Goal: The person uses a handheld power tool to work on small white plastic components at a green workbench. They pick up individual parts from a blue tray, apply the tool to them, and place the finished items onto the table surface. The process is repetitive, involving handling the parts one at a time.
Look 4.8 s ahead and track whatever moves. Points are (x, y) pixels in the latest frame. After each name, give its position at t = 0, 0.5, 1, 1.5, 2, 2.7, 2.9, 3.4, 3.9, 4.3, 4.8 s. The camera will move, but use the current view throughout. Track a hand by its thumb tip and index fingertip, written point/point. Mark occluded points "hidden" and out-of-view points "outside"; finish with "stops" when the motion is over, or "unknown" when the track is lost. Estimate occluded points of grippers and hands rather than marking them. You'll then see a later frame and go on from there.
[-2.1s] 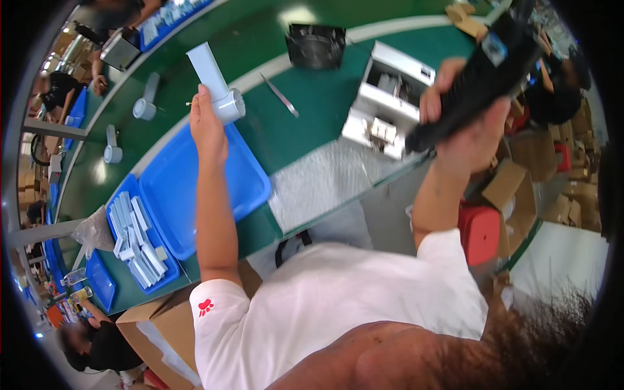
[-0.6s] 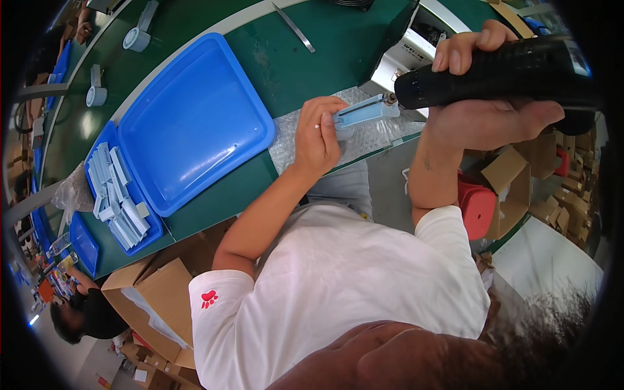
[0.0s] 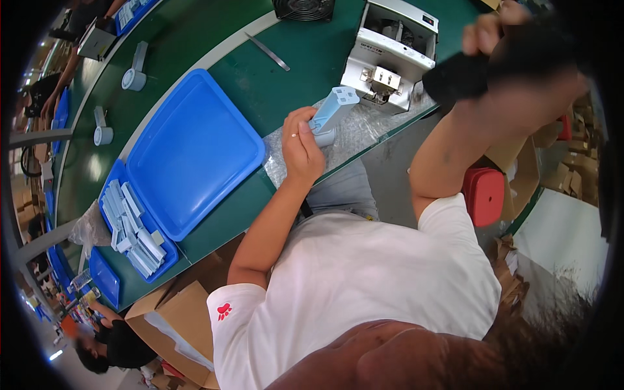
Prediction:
black electric screwdriver: (497, 64) (460, 32) (435, 51) (450, 47) (499, 42) (485, 7) (490, 13) (465, 1) (518, 6) (537, 18) (518, 11)
pale blue plastic fan housing: (330, 113) (333, 115) (338, 117) (341, 116) (231, 40) (277, 118) (295, 122) (122, 28) (283, 120) (291, 120) (107, 33)
left hand: (303, 120)/(317, 113) (305, 123)/(318, 117) (310, 121)/(324, 117) (310, 122)/(324, 115) (203, 48)/(224, 45) (258, 111)/(285, 112) (274, 120)/(289, 117) (116, 45)/(129, 21) (267, 124)/(284, 113) (274, 123)/(290, 115) (93, 50)/(101, 24)
right hand: (588, 107)/(533, 3) (539, 44)/outside (556, 73)/outside (549, 109)/(451, 5) unknown

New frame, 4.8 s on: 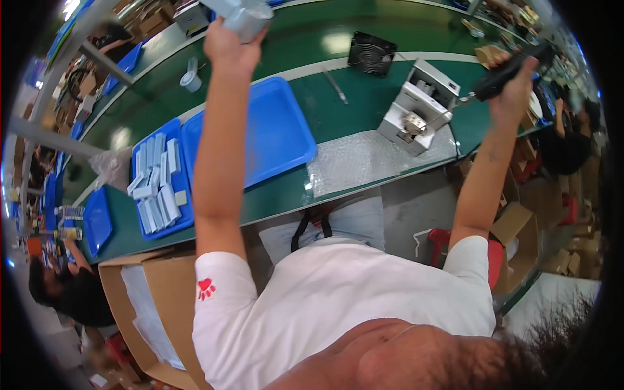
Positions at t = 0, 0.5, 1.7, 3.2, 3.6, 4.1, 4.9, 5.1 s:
black electric screwdriver: (509, 71) (523, 83) (470, 103) (457, 116) (462, 95) (457, 91) (449, 99) (449, 104)
pale blue plastic fan housing: (240, 12) (352, 148) (362, 145) (368, 152) (365, 148) (363, 146) (373, 153) (371, 153)
left hand: (226, 16)/(238, 2) (333, 145)/(345, 144) (341, 144)/(351, 144) (345, 148)/(355, 149) (343, 146)/(353, 147) (348, 151)/(351, 147) (352, 151)/(359, 148) (351, 151)/(359, 149)
right hand: (531, 59)/(511, 50) (557, 94)/(533, 61) (515, 68)/(479, 48) (513, 125)/(455, 74) (498, 109)/(446, 72) (493, 51)/(504, 30) (497, 102)/(444, 64) (503, 112)/(449, 69)

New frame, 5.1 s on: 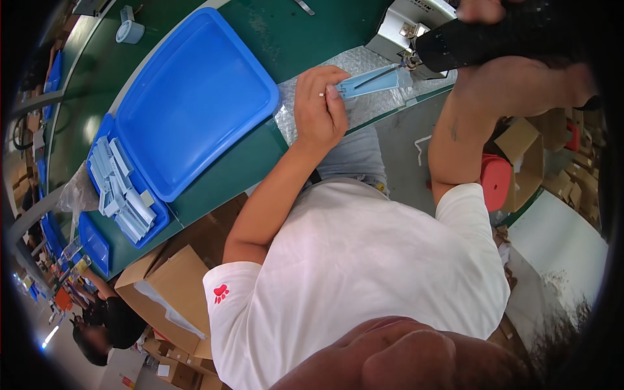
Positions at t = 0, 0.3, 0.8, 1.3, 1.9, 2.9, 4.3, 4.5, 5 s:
black electric screwdriver: (499, 35) (494, 32) (511, 54) (560, 54) hidden hidden hidden hidden hidden
pale blue plastic fan housing: (365, 84) (365, 85) (371, 81) (265, 33) (178, 127) hidden hidden hidden hidden
pale blue plastic fan housing: hidden hidden hidden hidden hidden hidden (151, 74) (154, 133) (166, 139)
left hand: (333, 84)/(345, 79) (333, 83)/(346, 78) (332, 83)/(344, 77) (239, 57)/(242, 49) (187, 134)/(150, 126) (106, 37)/(89, 51) (138, 92)/(153, 77) (149, 151)/(158, 134) (160, 157)/(159, 147)

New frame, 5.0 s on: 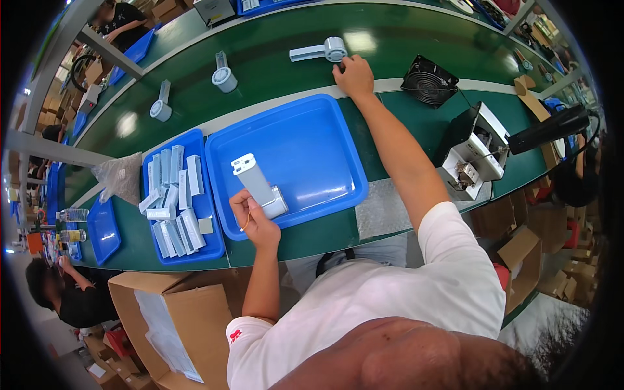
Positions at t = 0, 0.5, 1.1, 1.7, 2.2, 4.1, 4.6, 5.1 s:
black electric screwdriver: (548, 130) (548, 130) (548, 130) (548, 130) (548, 130) (521, 170) (521, 173) hidden
pale blue plastic fan housing: (259, 187) (272, 189) (280, 190) (263, 199) (201, 345) (408, 181) (414, 188) (421, 195)
pale blue plastic fan housing: (324, 51) (327, 39) (326, 24) (316, 25) (316, 25) hidden hidden hidden
pale blue plastic fan housing: (223, 75) (223, 75) (223, 75) (240, 44) (351, 6) hidden hidden hidden
left hand: (248, 200)/(249, 190) (259, 203)/(257, 195) (268, 204)/(265, 196) (253, 209)/(248, 196) (178, 360)/(173, 365) (394, 188)/(391, 183) (396, 196)/(400, 188) (400, 198)/(404, 190)
right hand: (337, 68)/(342, 60) (334, 54)/(333, 33) (285, 40)/(299, 19) (248, 63)/(245, 34) (340, 18)/(361, 12) (591, 164)/(585, 137) (584, 178)/(565, 142) unknown

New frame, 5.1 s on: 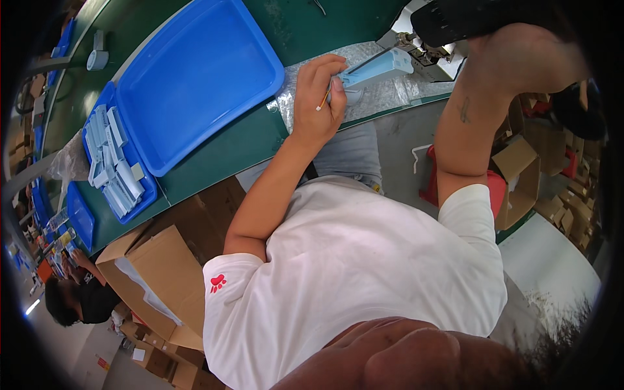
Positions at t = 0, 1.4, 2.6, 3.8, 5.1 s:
black electric screwdriver: hidden (505, 37) (484, 34) (518, 42) (500, 51)
pale blue plastic fan housing: (369, 71) (355, 68) (367, 73) (357, 66) (369, 77)
left hand: (336, 77)/(342, 68) (324, 73)/(333, 66) (330, 73)/(342, 67) (326, 72)/(337, 62) (339, 79)/(346, 71)

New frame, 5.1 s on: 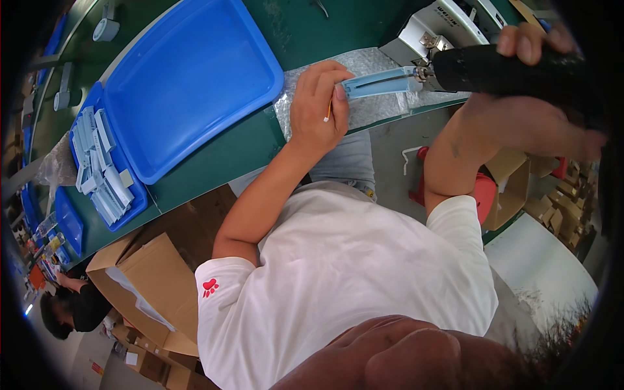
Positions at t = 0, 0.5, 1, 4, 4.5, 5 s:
black electric screwdriver: (512, 72) (530, 82) (569, 85) (513, 77) hidden hidden
pale blue plastic fan housing: (372, 85) (386, 85) outside hidden hidden hidden
pale blue plastic fan housing: hidden hidden (114, 21) (380, 77) (375, 71) (381, 74)
left hand: (341, 85)/(349, 77) (351, 88)/(355, 78) outside (343, 78)/(355, 71) (342, 77)/(353, 66) (345, 77)/(357, 70)

